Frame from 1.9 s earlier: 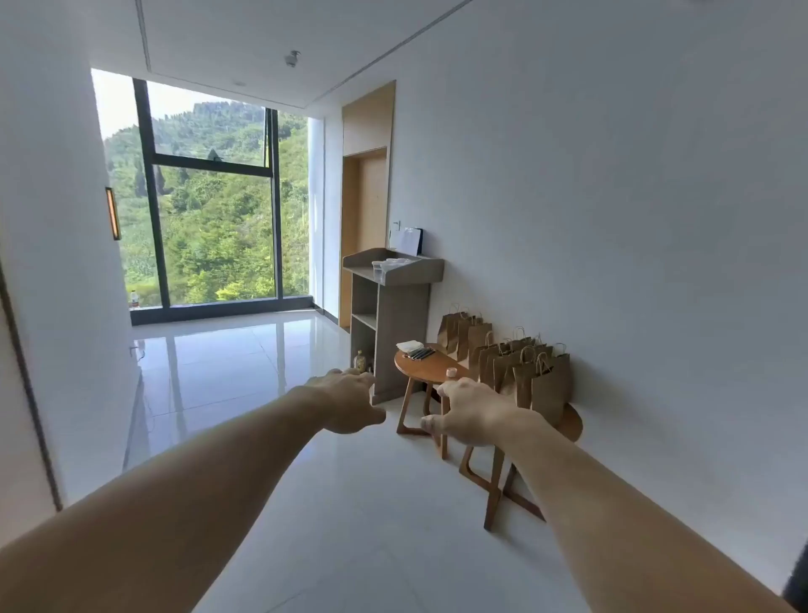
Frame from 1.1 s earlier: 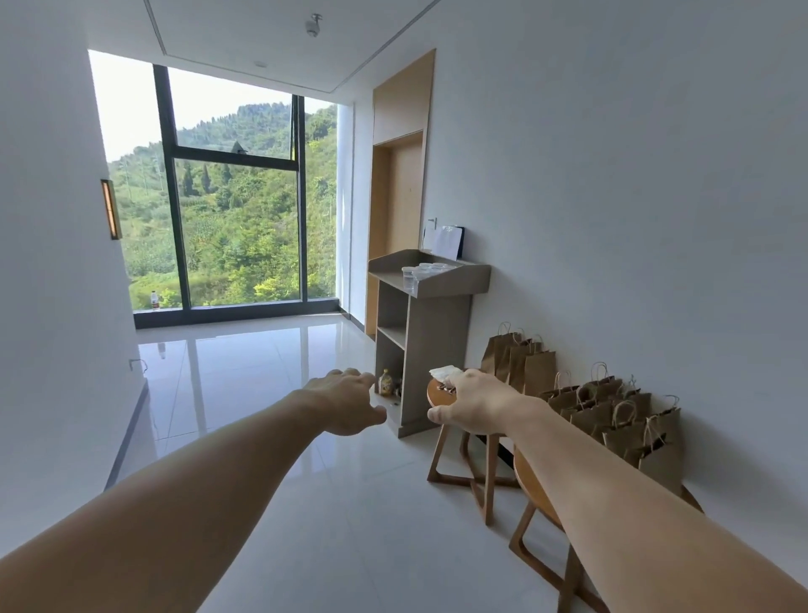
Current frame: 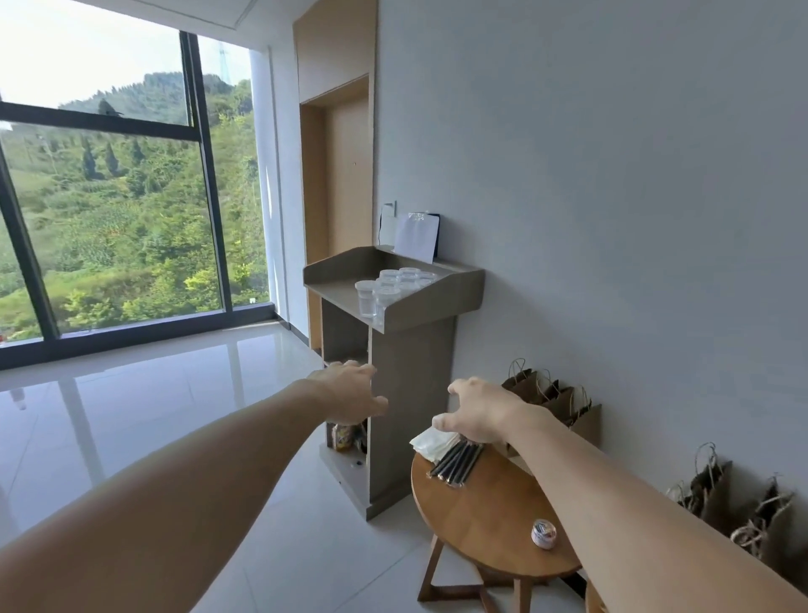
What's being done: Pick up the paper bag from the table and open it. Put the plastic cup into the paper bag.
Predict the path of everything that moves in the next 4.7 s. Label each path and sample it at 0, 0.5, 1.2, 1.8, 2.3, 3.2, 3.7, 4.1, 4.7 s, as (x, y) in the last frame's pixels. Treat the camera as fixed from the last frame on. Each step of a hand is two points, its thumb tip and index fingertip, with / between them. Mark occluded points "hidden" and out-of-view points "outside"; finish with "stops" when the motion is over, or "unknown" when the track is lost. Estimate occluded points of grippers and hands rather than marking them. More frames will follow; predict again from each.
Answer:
brown paper bag: (583, 427) (583, 427) (583, 427) (583, 427) (572, 424) (491, 428) (484, 423) stops
left hand: (384, 399)/(372, 375) (428, 341)/(429, 326) (514, 352)/(516, 346) (557, 390)/(564, 389) (575, 398)/(563, 401) (480, 414)/(478, 414) (482, 439)/(489, 436) (499, 390)/(509, 381) (441, 276)/(444, 264)
right hand: (431, 416)/(448, 386) (451, 359)/(472, 348) (529, 368)/(548, 372) (570, 403)/(582, 416) (590, 414)/(587, 413) (518, 441)/(521, 441) (499, 436)/(518, 448) (522, 398)/(535, 395) (461, 282)/(470, 275)

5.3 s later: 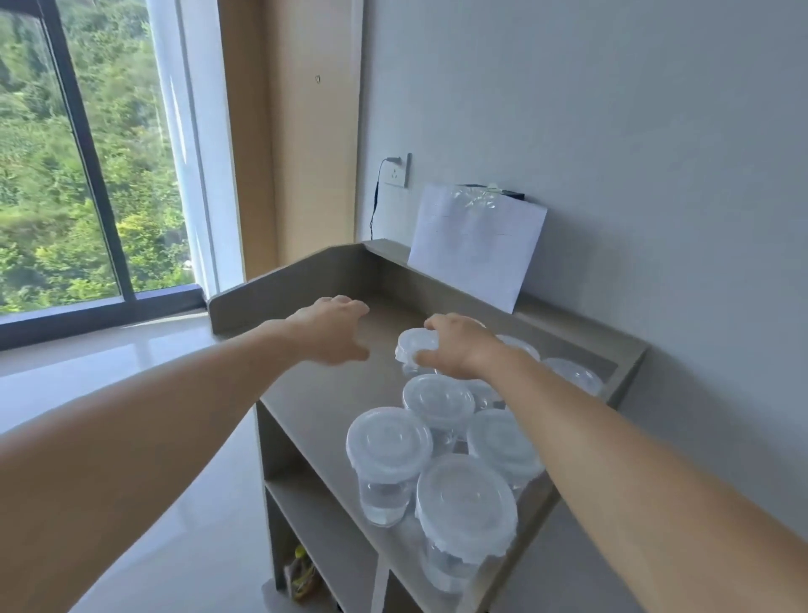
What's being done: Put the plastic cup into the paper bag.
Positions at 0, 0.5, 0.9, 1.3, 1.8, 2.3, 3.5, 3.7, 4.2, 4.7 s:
clear lidded plastic cup: (418, 351) (415, 362) (411, 335) (648, 295) outside outside outside outside outside outside
left hand: (365, 349)/(365, 302) (349, 341)/(350, 306) (363, 322)/(365, 284) (539, 325)/(541, 278) outside outside outside outside outside outside
right hand: (414, 354)/(427, 324) (405, 367)/(401, 325) (408, 344)/(403, 297) (641, 306)/(646, 235) outside outside outside outside outside outside

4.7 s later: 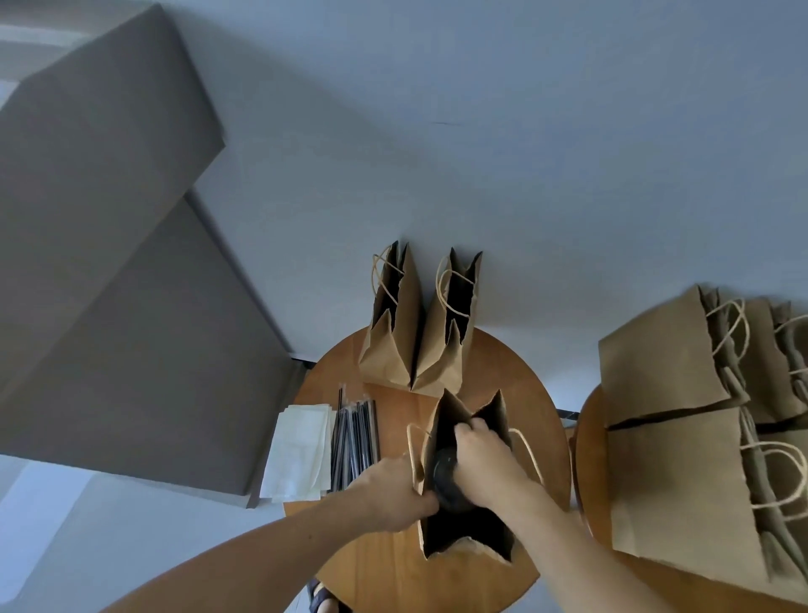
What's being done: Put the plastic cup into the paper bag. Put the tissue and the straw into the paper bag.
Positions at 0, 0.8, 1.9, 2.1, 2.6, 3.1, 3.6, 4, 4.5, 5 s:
white tissue: hidden (291, 442) (310, 437) (317, 432) (315, 431) (314, 399) (336, 352) (456, 359) (478, 353) (474, 403)
wrapped black straw: hidden hidden hidden (367, 437) (372, 454) (340, 396) (337, 355) (453, 353) (475, 350) (473, 390)
left hand: (437, 497)/(426, 487) (278, 428)/(278, 423) (304, 414)/(307, 424) (311, 419)/(314, 420) (311, 417)/(313, 419) (307, 392)/(314, 384) (344, 341)/(348, 340) (451, 344)/(455, 336) (483, 501)/(447, 481) (422, 469)/(421, 492)
right hand: (456, 461)/(453, 434) (322, 436)/(326, 444) (317, 434)/(320, 428) (364, 432)/(368, 434) (368, 460)/(378, 455) (332, 418)/(340, 422) (344, 361)/(369, 339) (450, 361)/(457, 359) (475, 361)/(481, 353) (474, 409)/(482, 406)

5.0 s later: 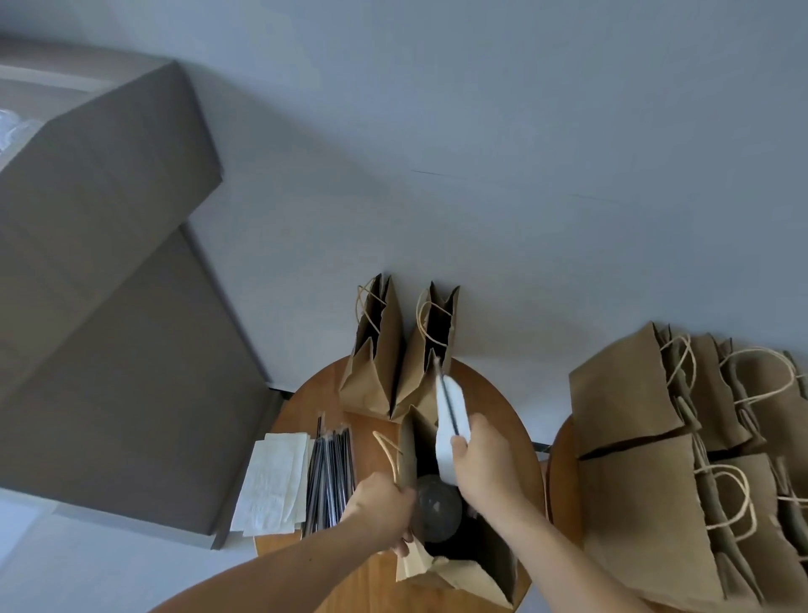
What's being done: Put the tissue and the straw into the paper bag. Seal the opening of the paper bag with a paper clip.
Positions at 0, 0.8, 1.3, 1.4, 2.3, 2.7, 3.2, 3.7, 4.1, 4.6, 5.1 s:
brown paper bag: (454, 518) (448, 507) (441, 515) (444, 512) (441, 509) (432, 497) (447, 478) stops
white tissue: (451, 427) (424, 515) (431, 510) (431, 510) hidden hidden hidden hidden hidden hidden hidden
wrapped black straw: (449, 415) (425, 493) (432, 506) (432, 506) hidden hidden hidden hidden hidden hidden hidden
yellow paper clip: hidden hidden hidden hidden hidden hidden hidden hidden hidden (504, 525) (478, 494)
left hand: (400, 494)/(398, 518) (394, 497)/(391, 515) (409, 499)/(406, 501) (418, 501)/(416, 497) (439, 508)/(440, 508) (430, 459)/(437, 473) (426, 451)/(435, 448) (424, 459)/(434, 456) (424, 459)/(435, 454) stops
right hand: (451, 434)/(458, 431) (433, 497)/(429, 492) (430, 431)/(444, 416) (460, 398)/(474, 382) (462, 484)/(451, 463) (467, 443)/(465, 436) (517, 483)/(512, 481) (495, 524)/(497, 523) (494, 521)/(496, 517) (506, 528)/(504, 522) (476, 500)/(475, 497)

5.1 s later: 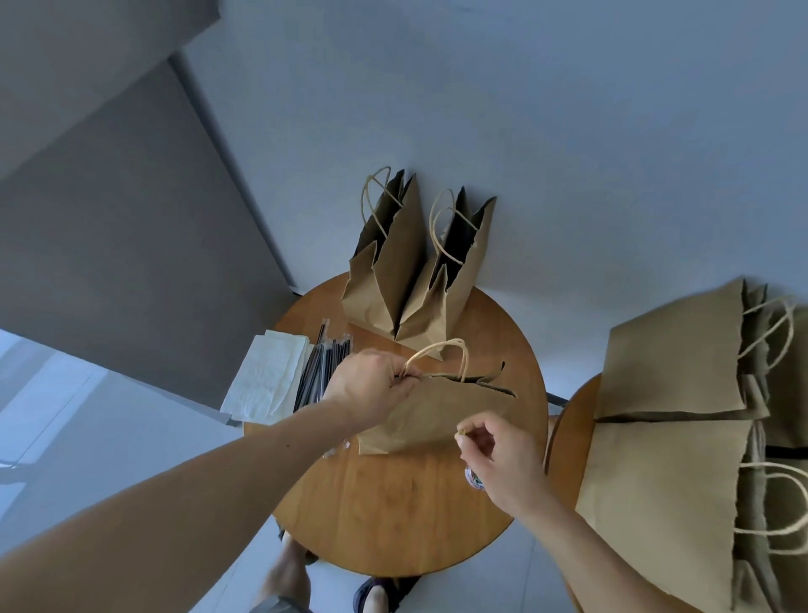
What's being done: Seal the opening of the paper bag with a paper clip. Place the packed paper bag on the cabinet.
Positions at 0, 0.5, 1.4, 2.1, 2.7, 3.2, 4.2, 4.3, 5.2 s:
brown paper bag: (432, 407) (413, 411) (415, 411) (424, 407) (418, 405) (126, 388) hidden hidden outside
yellow paper clip: (462, 431) (420, 366) (416, 368) (418, 380) (406, 366) (126, 205) hidden hidden hidden
left hand: (413, 377)/(421, 376) (410, 376)/(404, 388) (409, 371)/(419, 368) (374, 405)/(374, 357) (339, 383)/(346, 389) outside unknown
right hand: (458, 436)/(456, 433) (424, 365)/(418, 350) (419, 366)/(422, 366) (466, 377)/(479, 339) (482, 376)/(487, 375) (349, 221)/(352, 238) unknown

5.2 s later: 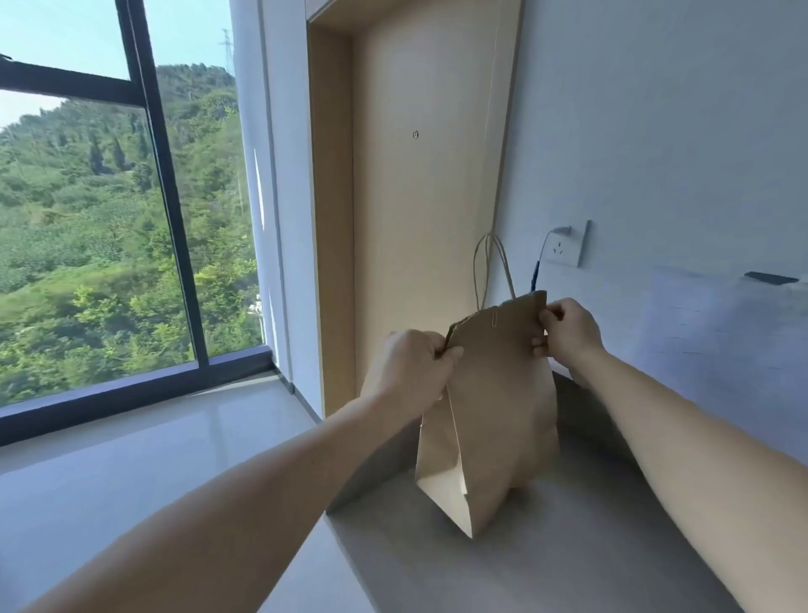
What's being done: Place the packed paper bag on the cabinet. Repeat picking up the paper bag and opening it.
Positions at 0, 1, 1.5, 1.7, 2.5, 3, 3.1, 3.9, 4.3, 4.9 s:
brown paper bag: (490, 411) (499, 390) (505, 421) (505, 421) hidden hidden hidden hidden hidden hidden
left hand: (452, 346)/(445, 373) (465, 352)/(460, 357) (583, 422)/(560, 356) outside/(789, 454) unknown
right hand: (548, 314)/(542, 318) (545, 325)/(545, 325) (619, 411)/(636, 387) outside unknown

